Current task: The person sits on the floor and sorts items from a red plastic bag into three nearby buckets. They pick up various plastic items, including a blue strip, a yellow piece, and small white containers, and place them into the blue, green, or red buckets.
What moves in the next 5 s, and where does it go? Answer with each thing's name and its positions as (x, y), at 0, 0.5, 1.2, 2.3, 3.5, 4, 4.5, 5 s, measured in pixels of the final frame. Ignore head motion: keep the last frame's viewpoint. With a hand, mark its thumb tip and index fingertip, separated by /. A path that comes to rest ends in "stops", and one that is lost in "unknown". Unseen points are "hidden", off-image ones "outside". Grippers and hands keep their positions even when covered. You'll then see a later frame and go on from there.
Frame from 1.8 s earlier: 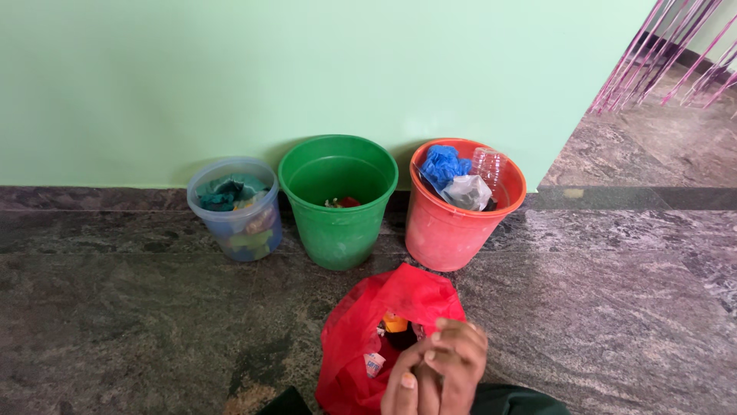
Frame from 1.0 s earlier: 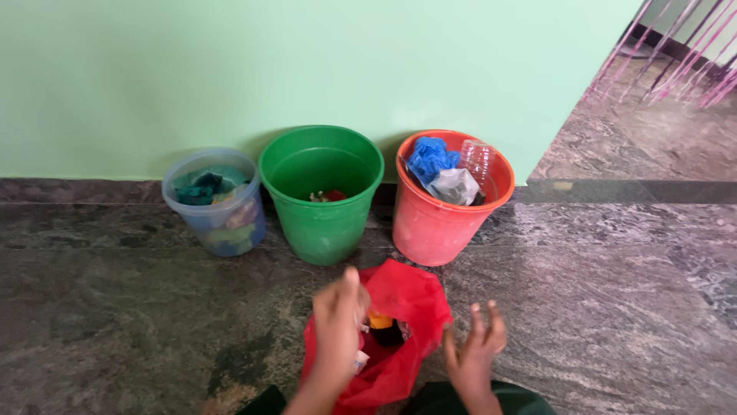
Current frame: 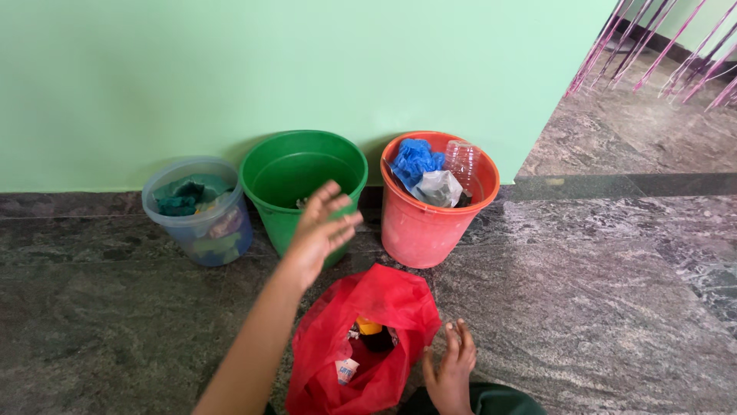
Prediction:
crumpled white paper ball: hidden hidden hidden (375, 330) hidden hidden (285, 163) hidden
left hand: (345, 221)/(331, 186) (383, 351)/(389, 342) (391, 332)/(387, 306) (386, 321)/(383, 327) (271, 332)/(297, 296) (256, 341)/(276, 324) (254, 340)/(261, 330) (294, 345)/(300, 331)
right hand: (427, 350)/(450, 325) (431, 352)/(455, 326) (430, 348)/(456, 323) (426, 356)/(448, 326) outside/(311, 386) (319, 341)/(341, 364) (283, 198)/(290, 131) (362, 346)/(357, 345)

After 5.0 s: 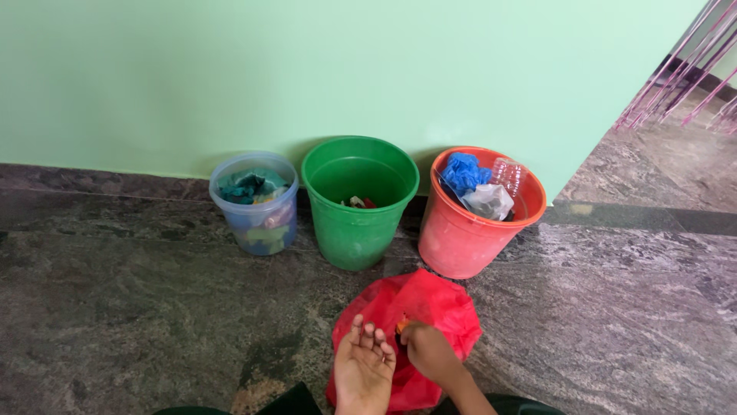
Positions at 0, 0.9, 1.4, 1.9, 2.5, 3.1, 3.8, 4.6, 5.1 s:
yellow wrapper: (403, 326) hidden hidden hidden (413, 334) (426, 312) (408, 272) (404, 274) (392, 278)
left hand: (354, 332)/(360, 320) (357, 333)/(364, 322) (354, 333)/(361, 321) (364, 330)/(370, 319) (370, 322)/(375, 313) (389, 299)/(404, 292) (405, 286)/(410, 283) (355, 270)/(369, 269) (386, 278)/(383, 268)
right hand: (411, 342)/(406, 341) (420, 367)/(408, 338) (408, 350)/(405, 347) (411, 350)/(403, 340) (413, 321)/(422, 303) (429, 297)/(434, 288) (416, 291)/(424, 267) (430, 280)/(442, 252) (405, 280)/(420, 256)

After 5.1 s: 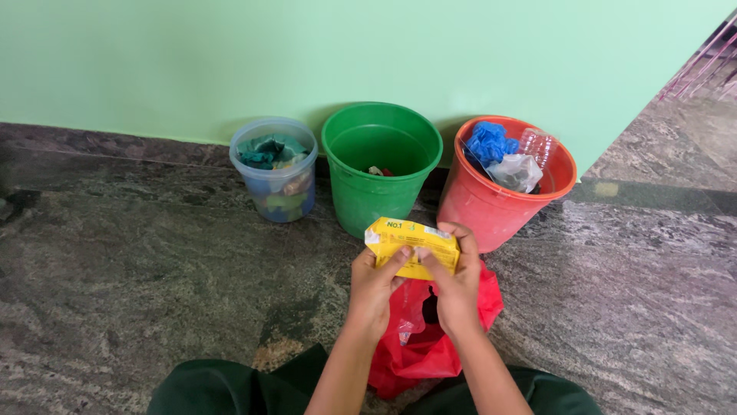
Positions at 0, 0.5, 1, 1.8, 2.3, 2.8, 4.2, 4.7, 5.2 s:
red bag: (426, 332) (426, 332) (426, 332) (421, 304) stops
yellow wrapper: (412, 248) (454, 183) (382, 171) stops
white printed paper cup: hidden hidden hidden (401, 327) (393, 333) (418, 308) (393, 292) (413, 300) (435, 304)
white printed paper cup: hidden hidden hidden hidden hidden hidden (501, 313) (479, 316) (479, 321)
left hand: (405, 249)/(402, 239) (383, 246)/(386, 232) (361, 268)/(365, 259) (391, 315)/(384, 274) (391, 343)/(383, 298) (426, 333)/(416, 285) (392, 316)/(402, 302) (410, 324)/(412, 315) (432, 335)/(420, 330)
right hand: (424, 251)/(440, 228) (454, 209)/(490, 191) (432, 153)/(453, 111) (459, 307)/(460, 278) (401, 344)/(401, 333) (426, 324)/(422, 321) (518, 346)/(520, 276) (484, 356)/(509, 285) (471, 362)/(500, 291)

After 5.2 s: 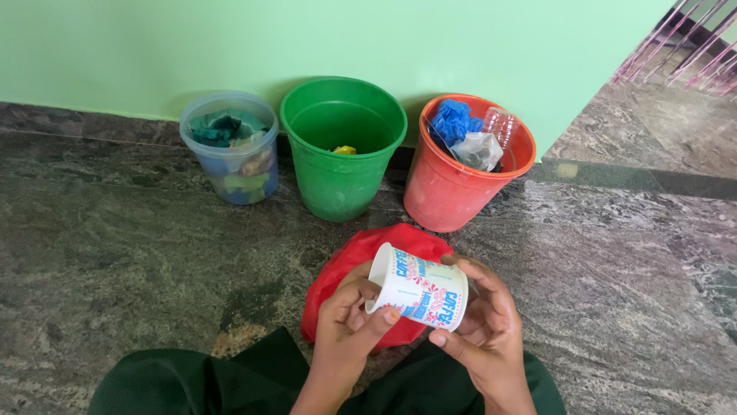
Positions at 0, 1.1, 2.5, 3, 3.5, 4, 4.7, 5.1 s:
red bag: (374, 277) (374, 277) (374, 277) (374, 277) (374, 277) (374, 277) (406, 289) (401, 286)
white printed paper cup: (398, 280) (427, 292) (425, 302) (413, 159) (343, 161) hidden hidden hidden
white printed paper cup: (442, 296) (394, 294) (428, 303) (414, 158) (344, 160) hidden hidden hidden
left hand: (394, 310)/(382, 305) (409, 328)/(392, 261) (341, 197)/(354, 150) (340, 203)/(351, 160) (350, 222)/(354, 179) (340, 214)/(345, 162) (376, 288)/(393, 276) (366, 289)/(379, 274)
right hand: (433, 335)/(462, 264) (406, 316)/(470, 256) (428, 308)/(440, 266) (395, 171)/(433, 136) (381, 136)/(409, 104) (421, 287)/(419, 272) (430, 313)/(447, 280) (424, 310)/(442, 277)

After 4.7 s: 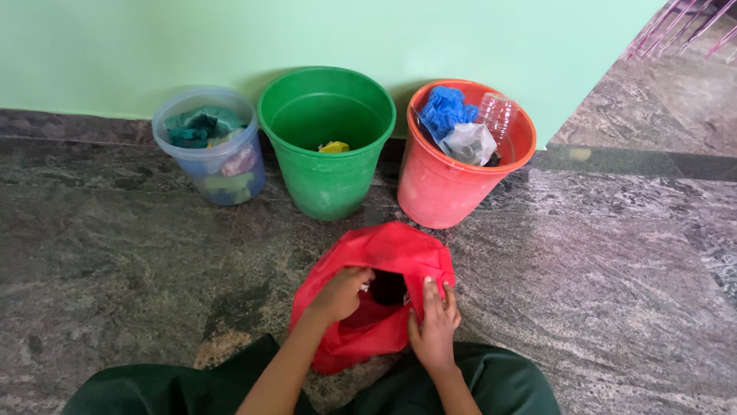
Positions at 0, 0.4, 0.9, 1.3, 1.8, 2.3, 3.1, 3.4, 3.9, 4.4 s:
crumpled newspaper piece: (365, 285) (364, 282) (372, 282) (387, 284) (323, 290) hidden hidden hidden (389, 318) hidden
left hand: (356, 289)/(374, 276) (351, 287)/(366, 272) (376, 296)/(368, 275) (394, 303)/(392, 286) (315, 247)/(316, 286) (362, 298)/(382, 271) (277, 291)/(306, 255) (334, 285)/(377, 254) (340, 290)/(382, 270) (341, 296)/(370, 331)
right hand: (412, 315)/(429, 280) (406, 311)/(424, 277) (404, 312)/(415, 281) (387, 313)/(396, 266) (371, 292)/(387, 258) (325, 298)/(329, 251) (319, 339)/(321, 337) (391, 339)/(371, 351) (371, 309)/(398, 286) (369, 332)/(406, 269)

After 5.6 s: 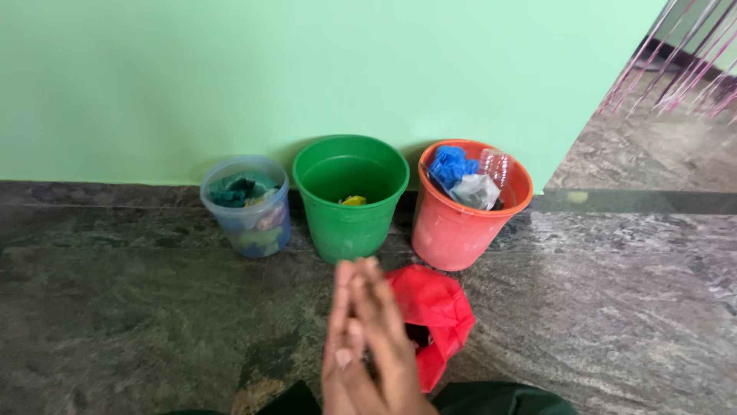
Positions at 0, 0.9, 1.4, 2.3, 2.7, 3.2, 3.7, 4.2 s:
crumpled newspaper scrap: hidden hidden (413, 346) (413, 346) (411, 349) (415, 340) (423, 309) (407, 309)
left hand: (349, 326)/(343, 274) (373, 298)/(396, 272) (377, 284)/(395, 273) (373, 209)/(377, 210) (398, 363)/(411, 353) (409, 355)/(407, 329) (420, 305)/(413, 289) (384, 287)/(404, 286)
right hand: (346, 350)/(354, 294) (383, 310)/(399, 336) (514, 308)/(470, 261) (514, 306)/(476, 291) (510, 321)/(476, 301) (506, 324)/(472, 305) (422, 334)/(439, 291) (427, 307)/(435, 287)

